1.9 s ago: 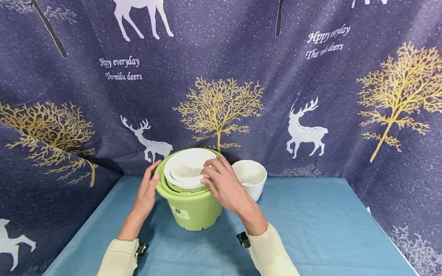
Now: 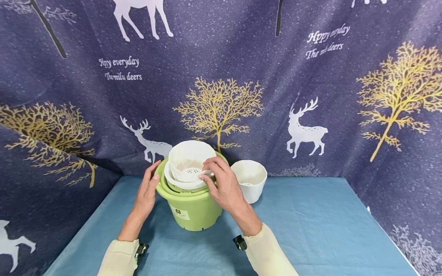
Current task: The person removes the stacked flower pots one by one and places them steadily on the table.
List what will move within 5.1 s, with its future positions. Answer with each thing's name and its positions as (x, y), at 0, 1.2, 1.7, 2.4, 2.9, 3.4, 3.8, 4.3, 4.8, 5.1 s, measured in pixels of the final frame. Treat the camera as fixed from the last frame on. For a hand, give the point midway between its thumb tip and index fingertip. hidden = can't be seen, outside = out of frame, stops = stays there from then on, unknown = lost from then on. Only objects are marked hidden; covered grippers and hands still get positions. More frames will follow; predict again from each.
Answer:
white ribbed plastic flower pot: (192, 161) (192, 156) (193, 154) (194, 154) (196, 153) (199, 152) (202, 150) (208, 147) (217, 144) (226, 142)
right hand: (199, 175) (200, 173) (201, 172) (202, 173) (204, 173) (207, 174) (210, 172) (217, 169) (226, 167) (234, 164)

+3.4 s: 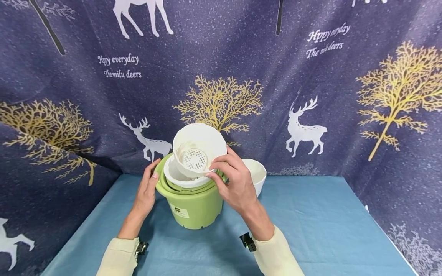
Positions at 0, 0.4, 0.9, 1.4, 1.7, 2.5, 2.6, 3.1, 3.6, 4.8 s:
white ribbed plastic flower pot: (199, 150) (202, 149) (209, 145) (218, 143) (226, 141) (231, 142) (231, 142) (232, 142) (234, 143) (248, 148)
right hand: (207, 172) (210, 171) (217, 168) (226, 166) (234, 163) (240, 163) (240, 164) (241, 163) (243, 165) (260, 172)

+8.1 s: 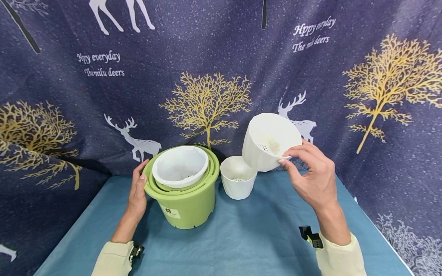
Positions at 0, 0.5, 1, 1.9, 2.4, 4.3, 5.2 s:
white ribbed plastic flower pot: (271, 142) (274, 143) (278, 143) (282, 145) (284, 147) (280, 159) (277, 164)
right hand: (282, 158) (286, 158) (290, 158) (293, 158) (295, 159) (290, 167) (287, 171)

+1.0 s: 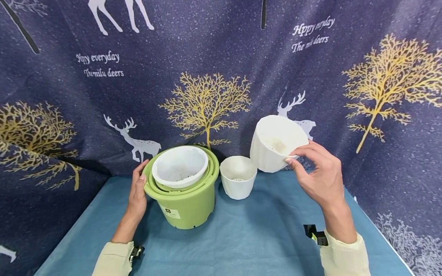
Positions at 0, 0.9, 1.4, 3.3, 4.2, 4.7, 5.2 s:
white ribbed plastic flower pot: (278, 143) (282, 145) (284, 147) (280, 159) (277, 164) (276, 166) (278, 168)
right hand: (290, 158) (293, 158) (295, 159) (289, 167) (287, 171) stops

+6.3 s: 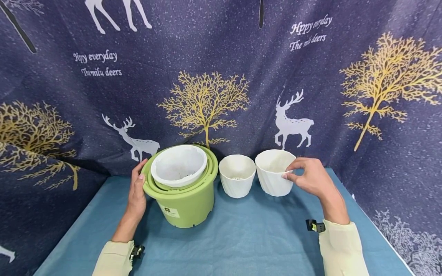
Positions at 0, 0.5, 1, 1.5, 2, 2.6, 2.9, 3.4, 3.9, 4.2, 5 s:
right hand: (285, 175) (285, 177) (285, 178) (285, 178) (285, 179) (287, 181) (287, 183) (287, 184) (286, 181) (286, 180) (287, 177)

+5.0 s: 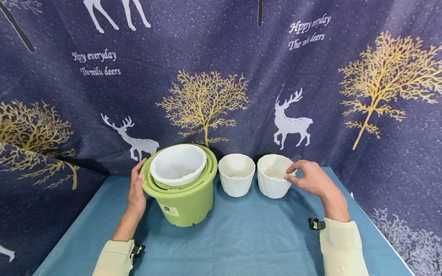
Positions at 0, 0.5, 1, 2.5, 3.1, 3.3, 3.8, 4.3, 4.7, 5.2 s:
right hand: (286, 176) (283, 175) (281, 173) (272, 174) (268, 176) (267, 176) (265, 176) (261, 176) (260, 176) (257, 176)

